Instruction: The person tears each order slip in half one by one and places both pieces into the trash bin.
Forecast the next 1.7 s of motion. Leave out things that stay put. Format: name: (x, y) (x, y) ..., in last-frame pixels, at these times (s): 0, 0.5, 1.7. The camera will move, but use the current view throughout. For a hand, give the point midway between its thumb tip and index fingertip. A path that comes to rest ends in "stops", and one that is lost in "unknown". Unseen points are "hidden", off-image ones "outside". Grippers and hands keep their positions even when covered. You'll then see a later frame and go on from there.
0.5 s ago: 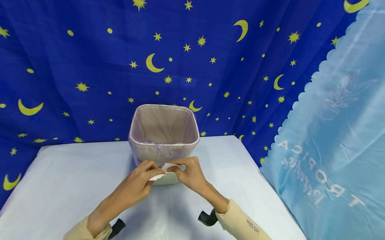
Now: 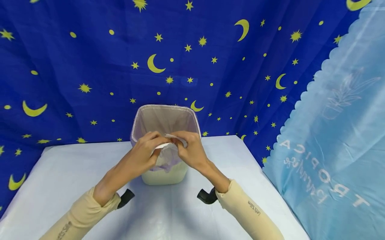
white paper order slip: (168, 149) (168, 126) (167, 135)
left hand: (164, 145) (165, 123) (155, 130)
right hand: (169, 138) (172, 123) (177, 130)

